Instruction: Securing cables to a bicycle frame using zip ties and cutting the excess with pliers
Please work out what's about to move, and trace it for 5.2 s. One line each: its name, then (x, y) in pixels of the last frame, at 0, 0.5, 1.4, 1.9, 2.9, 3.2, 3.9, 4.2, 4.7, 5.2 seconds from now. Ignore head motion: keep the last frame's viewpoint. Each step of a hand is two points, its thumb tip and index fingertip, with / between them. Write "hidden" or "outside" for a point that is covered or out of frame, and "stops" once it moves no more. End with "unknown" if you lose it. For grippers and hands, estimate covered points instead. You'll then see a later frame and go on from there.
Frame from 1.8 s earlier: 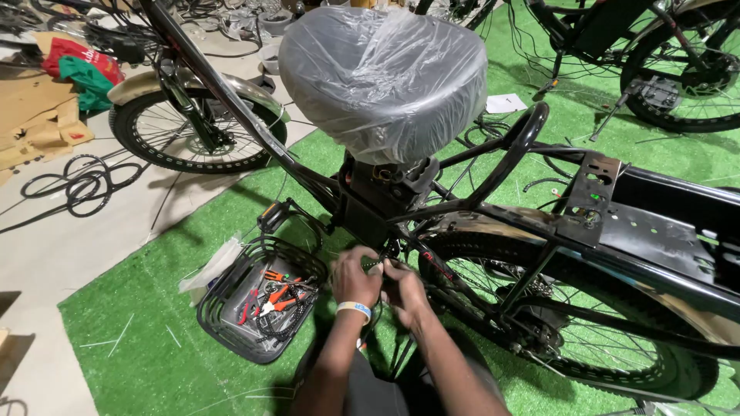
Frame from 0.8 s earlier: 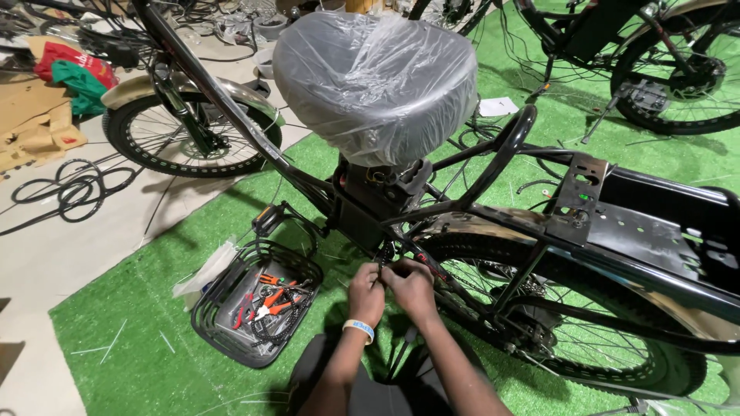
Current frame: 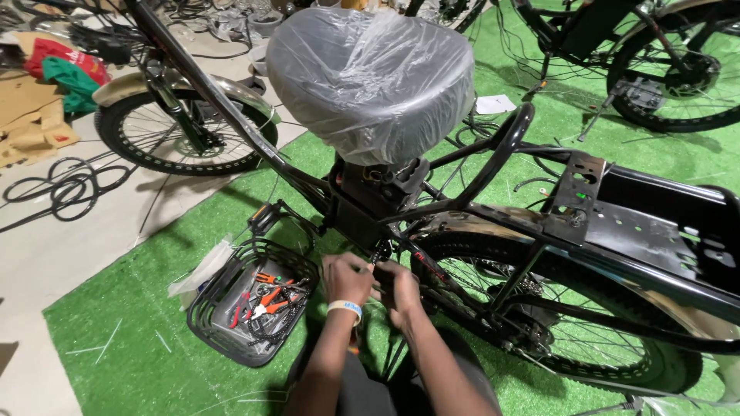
left hand: (365, 265)/(366, 270) (362, 256)/(362, 268) (380, 276)/(373, 273) (374, 274)/(374, 274) (361, 280)/(349, 272) (365, 274)/(363, 275) (368, 286)/(375, 274) (374, 280)/(371, 275) (370, 281)/(373, 278) (367, 280)/(346, 280)
right hand: (377, 260)/(376, 264) (368, 262)/(366, 267) (383, 276)/(385, 269) (383, 270)/(384, 267) (374, 265)/(364, 276) (374, 267)/(368, 274) (374, 270)/(377, 265) (376, 269)/(381, 262) (378, 275)/(379, 271) (377, 269)/(371, 277)

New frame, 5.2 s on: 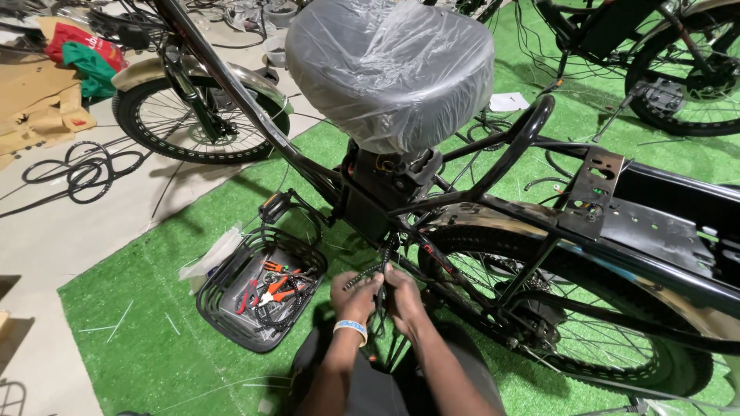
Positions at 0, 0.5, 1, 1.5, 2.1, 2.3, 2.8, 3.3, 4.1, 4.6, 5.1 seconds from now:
left hand: (378, 274)/(357, 273) (376, 267)/(386, 270) (395, 295)/(389, 266) (384, 270)/(383, 265) (379, 271)/(374, 266) (378, 273)/(382, 274) (379, 282)/(389, 276) (392, 279)/(394, 271) (376, 267)/(377, 270) (374, 265)/(373, 268) (379, 278)/(379, 277)
right hand: (389, 264)/(382, 272) (392, 268)/(397, 267) (395, 270)/(392, 264) (393, 273)/(394, 268) (385, 269)/(380, 270) (389, 270)/(382, 270) (393, 268)/(395, 272) (400, 271)/(398, 277) (383, 270)/(385, 268) (389, 270)/(383, 272) (384, 271)/(386, 266)

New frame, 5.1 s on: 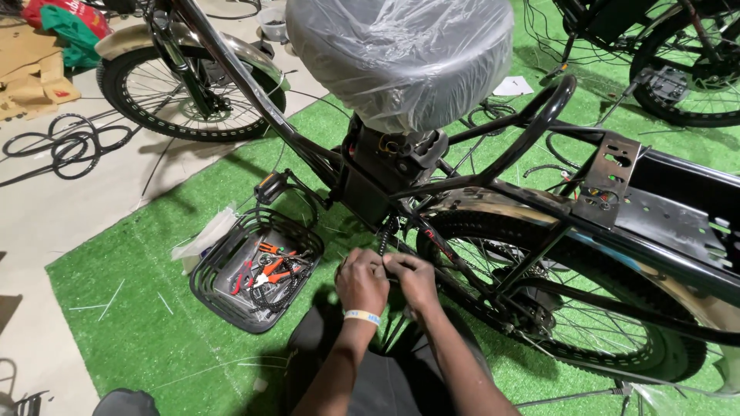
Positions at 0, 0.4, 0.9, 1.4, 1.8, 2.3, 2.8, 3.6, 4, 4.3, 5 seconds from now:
left hand: (378, 269)/(378, 267) (389, 266)/(381, 260) (372, 268)/(370, 267) (370, 259)/(373, 266) (379, 279)/(386, 281) (380, 262)/(382, 265) (380, 270)/(382, 268) (377, 273)/(383, 275) (379, 290)/(385, 272) (388, 278)/(388, 270) (378, 276)/(378, 270)
right hand: (383, 261)/(385, 256) (393, 268)/(396, 262) (381, 266)/(378, 258) (384, 258)/(377, 260) (381, 266)/(385, 263) (393, 271)/(392, 266) (388, 271)/(385, 263) (392, 262)/(391, 260) (391, 269)/(390, 265) (395, 270)/(393, 266) (390, 275)/(386, 269)

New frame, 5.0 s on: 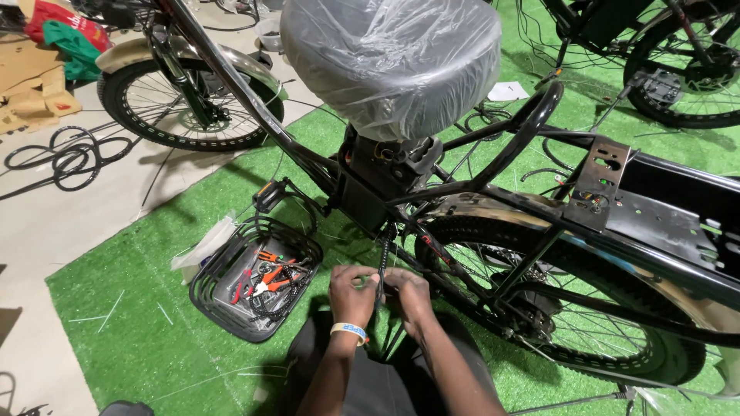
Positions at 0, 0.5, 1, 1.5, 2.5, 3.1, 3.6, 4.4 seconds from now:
left hand: (374, 278)/(374, 272) (373, 274)/(373, 273) (371, 278)/(379, 280) (367, 295)/(370, 278) (374, 286)/(370, 285) (364, 275)/(372, 286) (381, 307)/(377, 277) (373, 281)/(374, 279)

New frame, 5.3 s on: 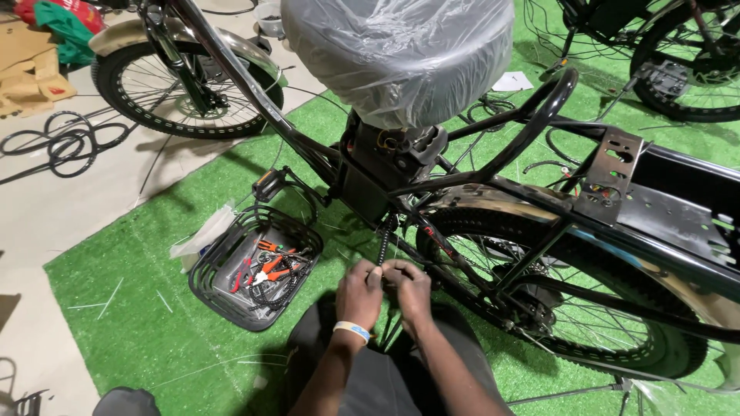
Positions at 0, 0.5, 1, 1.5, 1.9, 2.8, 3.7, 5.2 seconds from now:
black cable bundle with spiral wrap: (380, 257) (382, 258) (378, 259) (386, 259) (382, 258) (387, 262) (387, 259) (412, 262)
left hand: (376, 271)/(378, 276) (369, 283)/(382, 276) (377, 277)/(375, 271) (376, 269)/(382, 271) (375, 272)/(375, 275) (380, 276)/(385, 266) (390, 278)/(390, 292) (398, 304)/(401, 301)
right hand: (385, 270)/(386, 263) (383, 274)/(387, 267) (383, 276)/(383, 267) (389, 274)/(391, 268) (389, 276)/(385, 268) (383, 284)/(383, 276) (385, 281)/(390, 285) (411, 274)/(403, 265)

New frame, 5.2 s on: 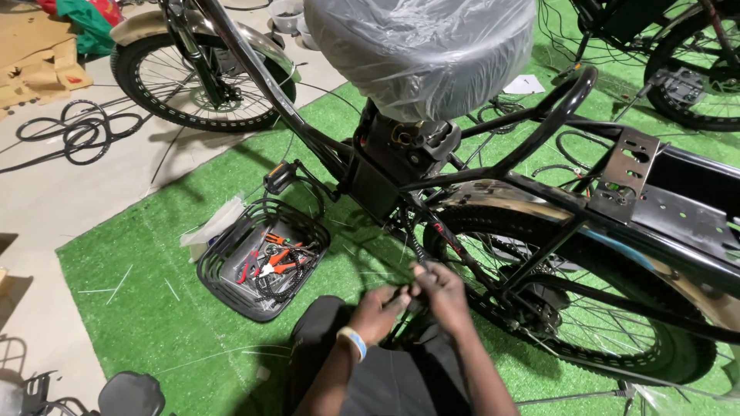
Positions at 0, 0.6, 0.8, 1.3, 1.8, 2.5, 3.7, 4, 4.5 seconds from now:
black cable bundle with spiral wrap: (421, 261) (442, 244) (441, 242) (400, 254) (383, 263) (393, 269) (408, 269) (409, 265) (404, 276)
short black spiral wrap piece: hidden hidden hidden hidden hidden (282, 251) (336, 304) (299, 271) (238, 217)
left hand: (405, 302)/(408, 299) (430, 236)/(428, 231) (432, 231)/(432, 233) (393, 268)/(393, 260) (302, 270)/(303, 261) (288, 249)/(299, 252) (322, 290)/(326, 285) (305, 287)/(309, 296) (228, 254)/(234, 246)
right hand: (420, 272)/(412, 264) (451, 247)/(461, 238) (455, 250)/(456, 238) (401, 278)/(406, 277) (375, 281)/(378, 296) (336, 291)/(332, 293) (400, 288)/(397, 295) (393, 287)/(390, 284) (351, 279)/(348, 268)

